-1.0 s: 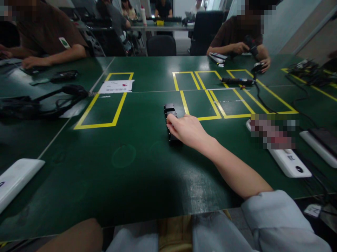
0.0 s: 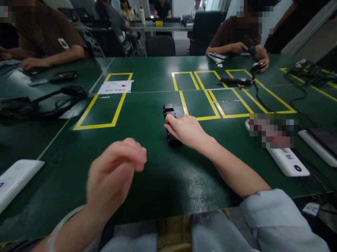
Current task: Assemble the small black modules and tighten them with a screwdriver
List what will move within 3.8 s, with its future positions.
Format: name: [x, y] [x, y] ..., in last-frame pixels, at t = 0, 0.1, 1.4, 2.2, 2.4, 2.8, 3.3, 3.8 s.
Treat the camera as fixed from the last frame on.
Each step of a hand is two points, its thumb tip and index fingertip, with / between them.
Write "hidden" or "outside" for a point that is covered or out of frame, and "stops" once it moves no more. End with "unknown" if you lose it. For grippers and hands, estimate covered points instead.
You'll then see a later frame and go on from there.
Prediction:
left hand: [148, 151]/[151, 151] [154, 148]/[155, 146] [171, 143]/[172, 135] stops
right hand: [167, 125]/[170, 124] [167, 125]/[170, 124] [165, 128]/[166, 127] [164, 130]/[165, 130] [166, 130]/[164, 128] stops

